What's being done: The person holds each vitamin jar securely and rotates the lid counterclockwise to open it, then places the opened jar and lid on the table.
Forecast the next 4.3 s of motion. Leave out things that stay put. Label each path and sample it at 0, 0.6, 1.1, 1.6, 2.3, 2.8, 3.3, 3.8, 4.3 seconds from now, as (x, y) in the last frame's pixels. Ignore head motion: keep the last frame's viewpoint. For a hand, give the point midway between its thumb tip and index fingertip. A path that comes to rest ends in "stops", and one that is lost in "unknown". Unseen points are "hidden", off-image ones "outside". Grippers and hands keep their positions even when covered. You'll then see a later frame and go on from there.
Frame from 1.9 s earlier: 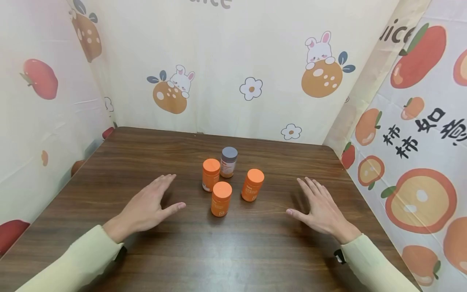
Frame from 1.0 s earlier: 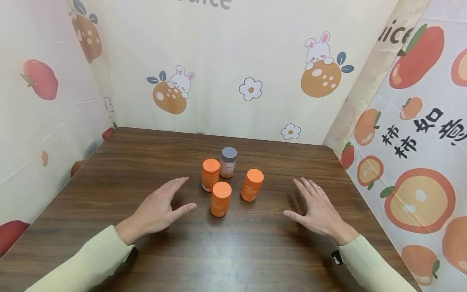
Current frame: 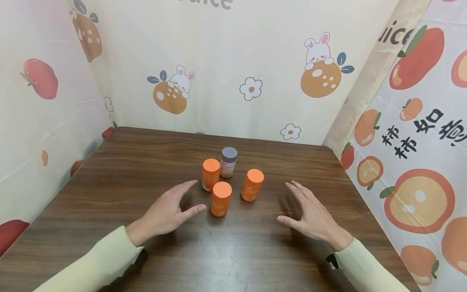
left hand: (200, 194) (206, 196) (211, 201) (216, 202) (222, 199) (223, 201) (225, 203) (224, 204) (224, 208)

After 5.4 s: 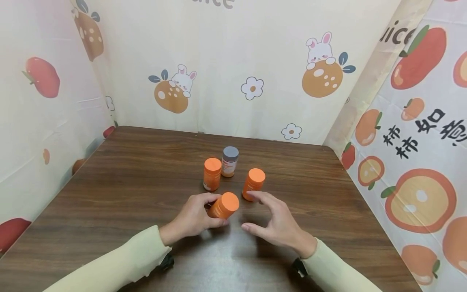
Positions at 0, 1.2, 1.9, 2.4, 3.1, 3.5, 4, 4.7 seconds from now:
orange jar lid: (229, 203) (233, 209) stops
right hand: (244, 210) (235, 212) (230, 212) stops

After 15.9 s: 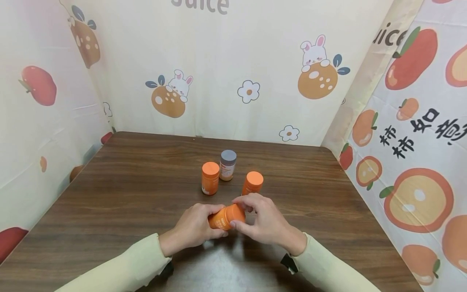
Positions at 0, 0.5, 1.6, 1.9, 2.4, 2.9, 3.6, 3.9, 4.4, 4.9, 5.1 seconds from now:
orange vitamin jar: (222, 218) (222, 219) (222, 219) (222, 219) (222, 218) (222, 219) (222, 214) (222, 214) (219, 211) (213, 207) (211, 205)
orange jar lid: (236, 214) (236, 215) (236, 214) (236, 214) (237, 214) (241, 211) (250, 207) (256, 206) (266, 204) (272, 202) (275, 202)
left hand: (228, 227) (229, 227) (229, 226) (229, 227) (229, 227) (229, 227) (227, 220) (226, 220) (223, 217) (217, 212) (215, 210)
right hand: (231, 215) (232, 218) (231, 217) (232, 217) (232, 218) (236, 215) (247, 211) (253, 210) (265, 206) (273, 205) (275, 205)

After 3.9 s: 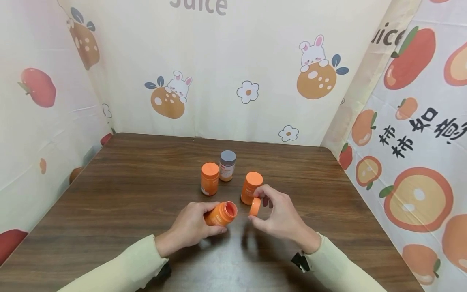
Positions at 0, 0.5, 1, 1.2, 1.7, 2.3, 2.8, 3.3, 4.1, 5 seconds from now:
orange vitamin jar: (221, 215) (218, 212) (213, 208) (210, 206) (203, 201) (195, 193) (189, 186) (183, 181) (181, 173) (179, 168)
orange jar lid: (255, 206) (266, 204) (272, 203) (274, 203) (278, 205) (280, 208) (282, 211) stops
left hand: (226, 221) (223, 217) (217, 212) (214, 211) (207, 205) (199, 196) (191, 187) (186, 182) (182, 174) (182, 170)
right hand: (252, 210) (265, 207) (273, 205) (275, 205) (280, 207) (281, 209) (283, 210) (283, 210) (273, 211) (267, 217)

